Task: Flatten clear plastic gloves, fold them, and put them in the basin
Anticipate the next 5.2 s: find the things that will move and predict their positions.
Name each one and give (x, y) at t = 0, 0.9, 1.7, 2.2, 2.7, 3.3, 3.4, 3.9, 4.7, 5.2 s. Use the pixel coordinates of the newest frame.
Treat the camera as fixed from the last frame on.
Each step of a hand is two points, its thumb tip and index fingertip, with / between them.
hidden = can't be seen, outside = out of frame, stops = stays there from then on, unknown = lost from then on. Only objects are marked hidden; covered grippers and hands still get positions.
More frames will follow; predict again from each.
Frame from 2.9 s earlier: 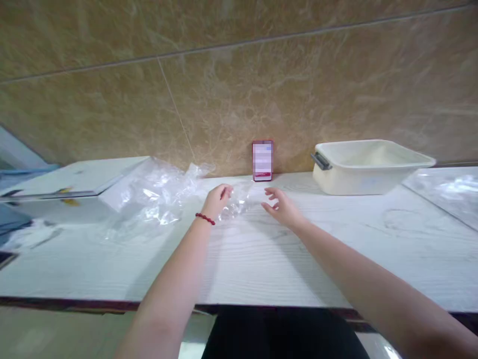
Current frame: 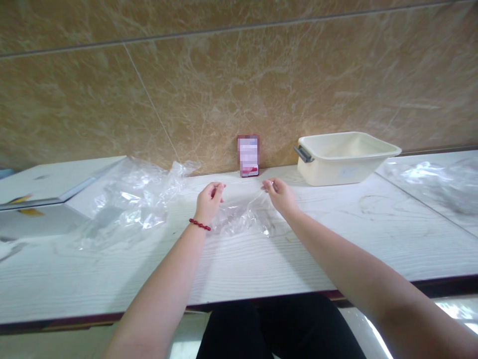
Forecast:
clear plastic glove: (243, 213) (253, 217) (246, 199) (245, 179) (250, 164) (251, 180) (253, 188) (261, 224) (260, 229) (258, 224)
left hand: (222, 185)/(225, 187) (237, 204)/(233, 204) (230, 178)/(225, 171) (221, 183)/(221, 180) (226, 142)/(232, 146) (227, 172)/(234, 165) (230, 192)/(237, 185) (235, 248)/(245, 235) (284, 265)/(273, 237) (287, 266)/(274, 237)
right hand: (266, 182)/(264, 187) (258, 190)/(257, 188) (258, 158)/(262, 160) (271, 133)/(273, 136) (264, 131)/(262, 134) (274, 165)/(271, 164) (276, 184)/(272, 182) (282, 249)/(275, 245) (265, 235)/(264, 223) (267, 212)/(271, 197)

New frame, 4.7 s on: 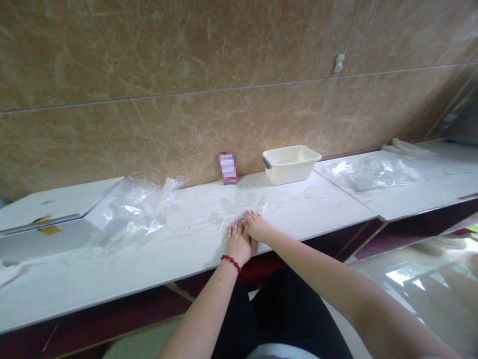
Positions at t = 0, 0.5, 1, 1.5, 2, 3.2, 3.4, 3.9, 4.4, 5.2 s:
right hand: (243, 221)/(242, 214) (244, 207)/(247, 197) (245, 199)/(249, 190) (229, 209)/(231, 200) (224, 203)/(232, 192) (215, 214)/(223, 203) (214, 209)/(221, 198) (215, 212)/(218, 200) (207, 233)/(208, 219) (239, 212)/(238, 205)

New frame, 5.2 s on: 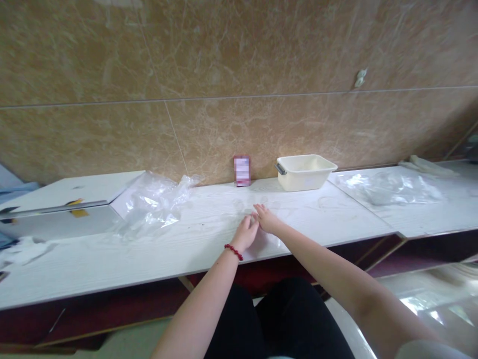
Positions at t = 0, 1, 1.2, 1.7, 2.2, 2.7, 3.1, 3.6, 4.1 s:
clear plastic glove: (250, 221) (243, 222) (242, 222) (240, 223) (241, 223) (246, 225) stops
right hand: (253, 214)/(251, 207) (251, 230)/(252, 217) (250, 227)/(250, 216) (246, 221)/(244, 213) (241, 214)/(237, 206) (255, 215)/(249, 217) (255, 216)/(250, 217) (255, 214)/(249, 214) (251, 229)/(248, 225)

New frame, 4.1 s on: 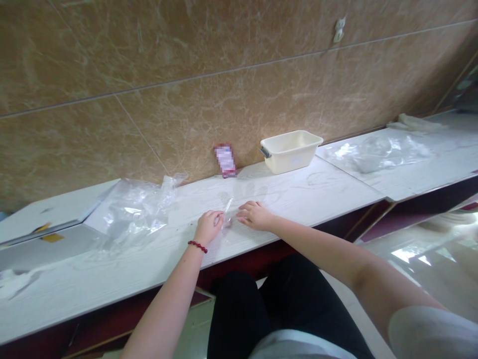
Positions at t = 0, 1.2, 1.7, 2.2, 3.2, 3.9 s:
clear plastic glove: (235, 216) (234, 214) (234, 214) (231, 214) (241, 209) (249, 203)
left hand: (224, 217)/(225, 214) (224, 221)/(227, 210) (225, 225)/(226, 210) (225, 225)/(227, 210) (222, 219)/(223, 205) (238, 205)/(239, 198)
right hand: (239, 221)/(237, 217) (240, 217)/(238, 214) (244, 210)/(245, 210) (231, 219)/(229, 213) (267, 192)/(269, 188) (263, 188)/(262, 188)

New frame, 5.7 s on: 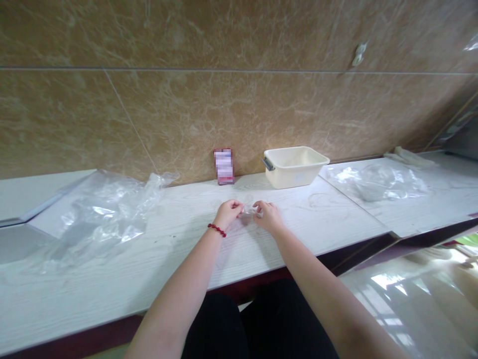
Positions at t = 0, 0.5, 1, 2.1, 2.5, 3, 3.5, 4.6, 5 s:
left hand: (244, 206)/(244, 208) (240, 214)/(241, 211) (239, 214)/(241, 209) (241, 213)/(243, 206) (262, 229)/(255, 213) (253, 224)/(250, 215) (249, 221)/(243, 212) (244, 221)/(234, 213) (245, 219)/(236, 209)

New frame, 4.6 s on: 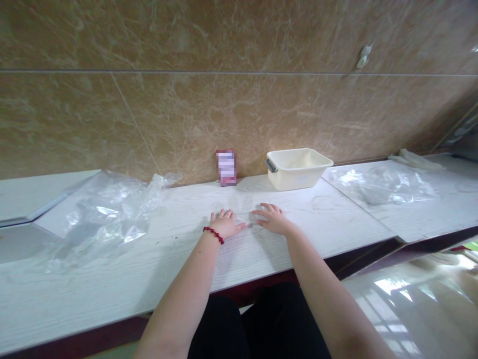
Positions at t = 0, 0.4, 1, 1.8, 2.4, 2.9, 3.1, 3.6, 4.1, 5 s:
clear plastic glove: (247, 224) (248, 224) (247, 224) (242, 234) (242, 245) (240, 254) (239, 260) (237, 278) (237, 253) (233, 233)
left hand: (247, 223)/(236, 214) (248, 221)/(238, 211) (246, 220)/(236, 211) (228, 290)/(234, 259) (224, 292)/(233, 283) (220, 301)/(230, 290) (218, 308)/(230, 299) (221, 327)/(228, 288) (218, 263)/(223, 257) (217, 224)/(217, 224)
right hand: (257, 222)/(253, 213) (258, 222)/(253, 213) (259, 219)/(255, 211) (270, 241)/(263, 234) (275, 278)/(267, 272) (276, 293)/(263, 268) (271, 289)/(254, 272) (265, 289)/(246, 281) (259, 256)/(252, 250) (249, 227)/(250, 225)

